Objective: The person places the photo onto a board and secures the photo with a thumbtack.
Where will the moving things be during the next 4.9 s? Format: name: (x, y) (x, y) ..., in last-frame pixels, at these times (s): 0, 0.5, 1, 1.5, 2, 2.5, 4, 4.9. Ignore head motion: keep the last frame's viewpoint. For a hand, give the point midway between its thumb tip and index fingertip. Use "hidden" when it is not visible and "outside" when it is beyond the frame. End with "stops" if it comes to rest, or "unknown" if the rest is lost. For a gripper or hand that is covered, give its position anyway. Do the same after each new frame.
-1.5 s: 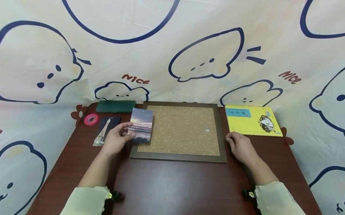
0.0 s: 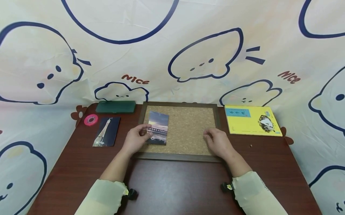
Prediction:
left hand: (148, 130) (153, 132) stops
right hand: (201, 135) (194, 134) (189, 134) (182, 132) (175, 128) (169, 123) (161, 116) (160, 115)

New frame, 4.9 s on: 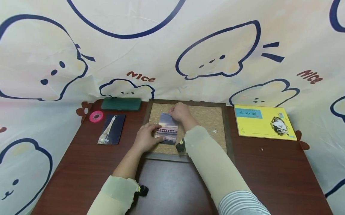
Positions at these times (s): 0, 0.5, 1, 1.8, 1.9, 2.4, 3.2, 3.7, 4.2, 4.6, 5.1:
left hand: (160, 133) (159, 132) (160, 132) (159, 132) (159, 132) (159, 132) (159, 132) (152, 131) (142, 131) (134, 130) (121, 128)
right hand: (166, 113) (168, 116) (168, 116) (169, 117) (170, 117) (175, 120) (190, 126) (201, 130) (213, 135) (222, 139) (234, 142)

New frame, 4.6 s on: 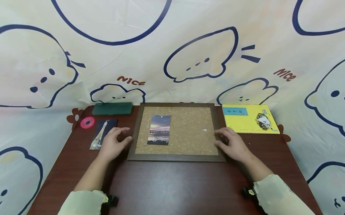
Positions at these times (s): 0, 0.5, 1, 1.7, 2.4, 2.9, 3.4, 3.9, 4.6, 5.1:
dark Eiffel Tower photo: (103, 131) (103, 131) (103, 131) (105, 134) (106, 136) (108, 136) (112, 132) (119, 129) (131, 127) (139, 127)
left hand: (127, 133) (113, 132) (106, 133) (99, 136) (98, 137) (99, 136) (105, 131) (111, 128) (119, 125) (128, 125)
right hand: (212, 137) (223, 139) (234, 139) (243, 142) (243, 143) (242, 143) (239, 141) (231, 137) (222, 133) (216, 131)

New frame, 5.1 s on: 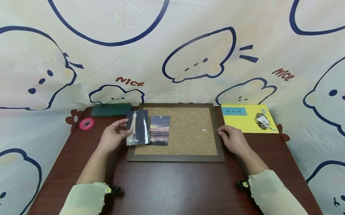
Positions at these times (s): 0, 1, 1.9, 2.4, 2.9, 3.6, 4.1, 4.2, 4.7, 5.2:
dark Eiffel Tower photo: (137, 128) (158, 132) (175, 134) (180, 134) (184, 134) stops
left hand: (127, 125) (147, 129) (165, 130) (170, 129) (173, 130) stops
right hand: (215, 131) (199, 132) (189, 129) (185, 125) (183, 122) stops

